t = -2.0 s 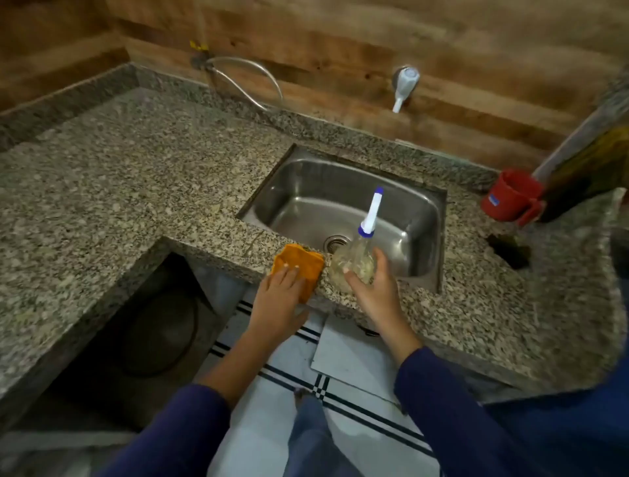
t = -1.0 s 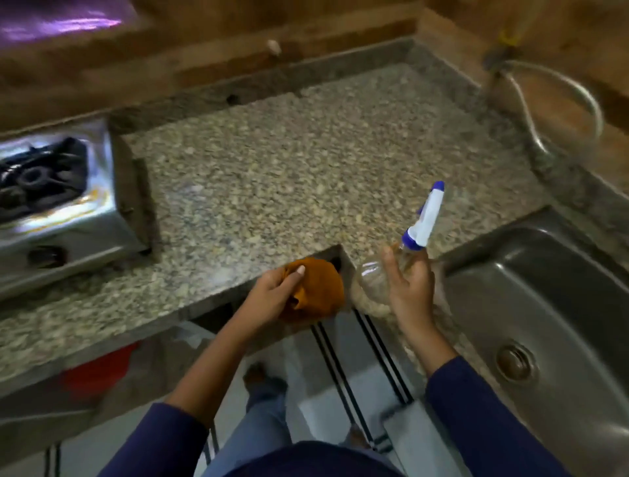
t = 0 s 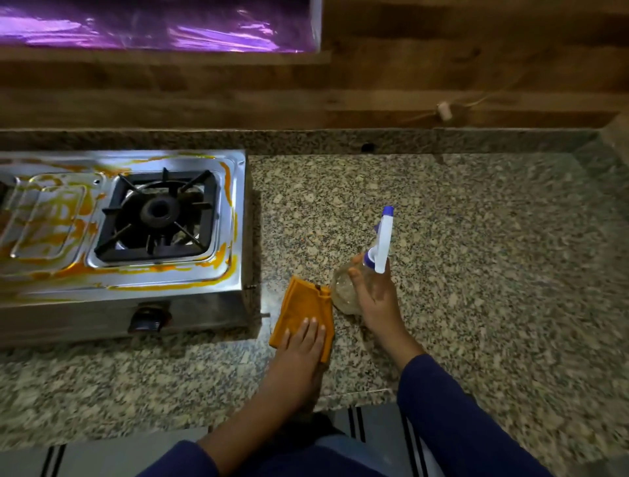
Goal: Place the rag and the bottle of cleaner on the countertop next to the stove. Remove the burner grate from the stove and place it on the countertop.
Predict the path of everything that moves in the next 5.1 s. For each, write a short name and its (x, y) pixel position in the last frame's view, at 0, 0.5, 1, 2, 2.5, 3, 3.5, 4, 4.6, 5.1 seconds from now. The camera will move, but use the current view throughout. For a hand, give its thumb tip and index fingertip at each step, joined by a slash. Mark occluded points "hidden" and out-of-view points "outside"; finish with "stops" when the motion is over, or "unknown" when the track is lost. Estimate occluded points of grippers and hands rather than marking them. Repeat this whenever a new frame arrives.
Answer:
black square burner grate: (159, 215) (159, 215) (159, 215) (119, 189) (90, 189) (41, 196) outside outside outside outside
left hand: (321, 362)/(320, 322) (317, 352)/(310, 318) (104, 336)/(96, 298) outside outside outside outside outside outside outside
right hand: (352, 269)/(358, 258) (352, 292)/(380, 271) (178, 246)/(187, 235) (129, 214)/(137, 212) (98, 203)/(98, 200) (44, 208)/(42, 206) outside outside outside outside

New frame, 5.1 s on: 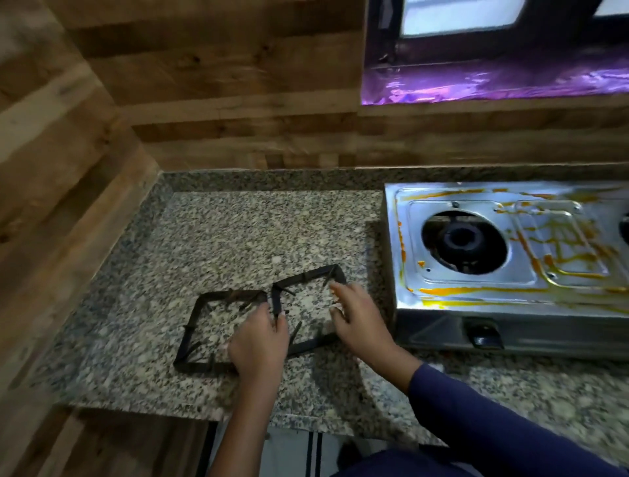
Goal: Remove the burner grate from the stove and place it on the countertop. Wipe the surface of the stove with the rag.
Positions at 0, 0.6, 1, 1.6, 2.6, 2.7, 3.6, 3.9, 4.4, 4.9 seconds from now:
orange rag: outside outside outside outside outside outside outside outside (586, 275) outside
left hand: (281, 314)/(270, 311) outside outside outside outside outside (600, 358)/(605, 315) (613, 358)/(611, 316) outside/(607, 283) outside
right hand: (330, 307)/(328, 282) outside outside outside outside outside outside outside (589, 284)/(568, 254) outside

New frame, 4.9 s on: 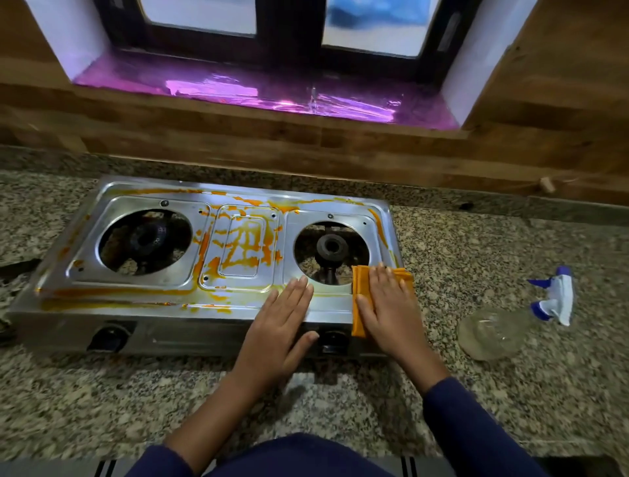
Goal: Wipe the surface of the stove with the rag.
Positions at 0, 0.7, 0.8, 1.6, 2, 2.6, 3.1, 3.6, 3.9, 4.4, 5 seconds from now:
orange rag: (371, 293) (304, 320) (347, 324) (367, 226) (324, 203) (260, 219) (248, 247) (204, 203) (190, 256) (146, 285) (48, 283)
left hand: (316, 326)/(309, 287) (254, 288)/(251, 257) (275, 289)/(272, 259) (306, 289)/(289, 265) (307, 288)/(290, 262) (298, 295)/(279, 267) (205, 305)/(175, 273) (163, 312)/(123, 272) (158, 314)/(124, 273) (62, 309)/(41, 275) (108, 282)/(107, 254)
right hand: (361, 294)/(373, 265) (303, 321)/(288, 307) (343, 315)/(329, 306) (364, 223)/(377, 207) (319, 194)/(322, 181) (254, 230)/(241, 209) (230, 243)/(250, 222) (194, 207)/(193, 188) (185, 262)/(173, 243) (121, 291)/(134, 259) (146, 246)/(148, 230)

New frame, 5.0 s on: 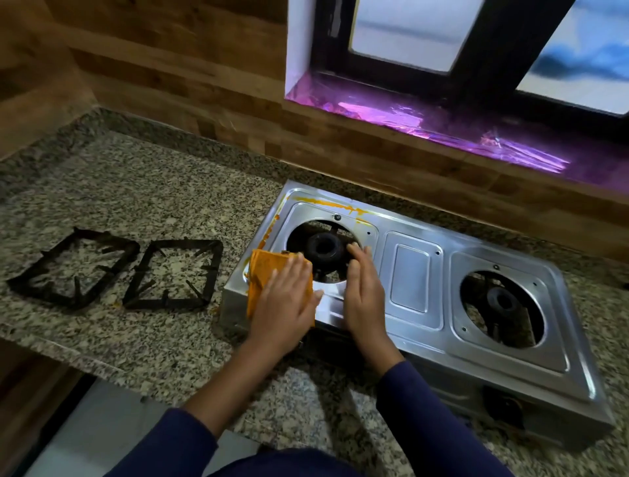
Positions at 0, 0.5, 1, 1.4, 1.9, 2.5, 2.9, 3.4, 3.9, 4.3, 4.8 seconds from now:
orange rag: (273, 277) (251, 270) (264, 240) (260, 248) (276, 247) (319, 200) (387, 221) (285, 189) (323, 192) (356, 210) (257, 212)
left hand: (321, 289)/(308, 259) (299, 288)/(291, 262) (295, 249)/(296, 229) (234, 272)/(223, 250) (232, 243)/(230, 228) (271, 242)/(260, 221) (269, 239)/(260, 221) (260, 231)/(250, 214) (254, 234)/(241, 208) stops
right hand: (354, 264)/(349, 247) (346, 268)/(347, 250) (341, 268)/(339, 251) (244, 240)/(256, 213) (241, 251)/(252, 225) (322, 198)/(324, 185) (368, 209)/(394, 201) (258, 201)/(255, 196) (332, 178)/(338, 164) (347, 213)/(374, 197) (263, 209)/(264, 192)

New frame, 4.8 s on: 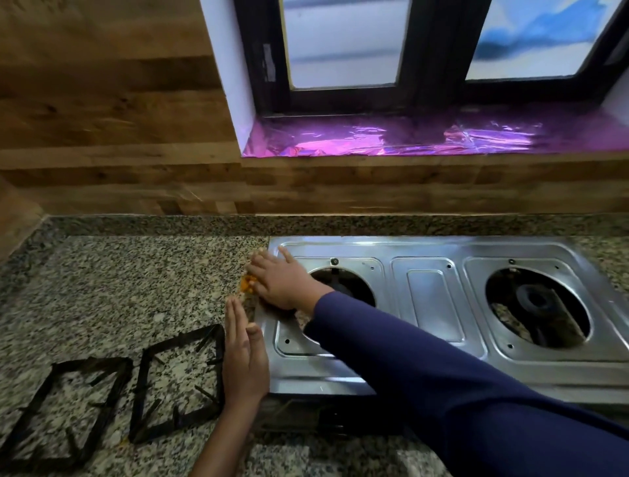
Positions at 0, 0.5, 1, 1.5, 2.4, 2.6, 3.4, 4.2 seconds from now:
orange rag: (249, 284) (379, 241) (232, 340) (391, 329) (453, 349) (611, 348) outside outside
left hand: (251, 326)/(233, 294) (254, 326)/(239, 293) (195, 331)/(214, 305) (260, 346)/(254, 314) (394, 351)/(365, 316) (505, 370)/(464, 325) outside outside
right hand: (255, 280)/(249, 260) (380, 244)/(390, 231) (237, 339)/(240, 323) (395, 342)/(398, 312) (464, 377)/(455, 352) (620, 364)/(619, 341) outside outside

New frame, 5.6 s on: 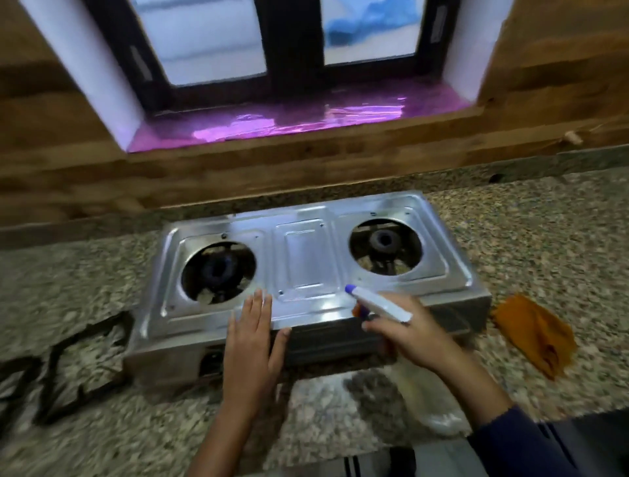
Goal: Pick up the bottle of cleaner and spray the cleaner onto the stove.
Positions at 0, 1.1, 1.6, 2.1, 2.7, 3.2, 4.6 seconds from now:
clear spray bottle with white and blue nozzle: (418, 379) (240, 416) (259, 423) (267, 458) (319, 456) (368, 425) (497, 400)
left hand: (285, 328)/(270, 298) (164, 328)/(149, 298) (172, 329)/(157, 304) (184, 339)/(163, 311) (266, 338)/(253, 307) (285, 318)/(272, 298) (391, 284)/(359, 257)
right hand: (364, 321)/(357, 314) (200, 351)/(208, 351) (233, 347)/(239, 349) (221, 397)/(230, 397) (295, 363)/(305, 373) (343, 342)/(346, 348) (481, 317)/(477, 317)

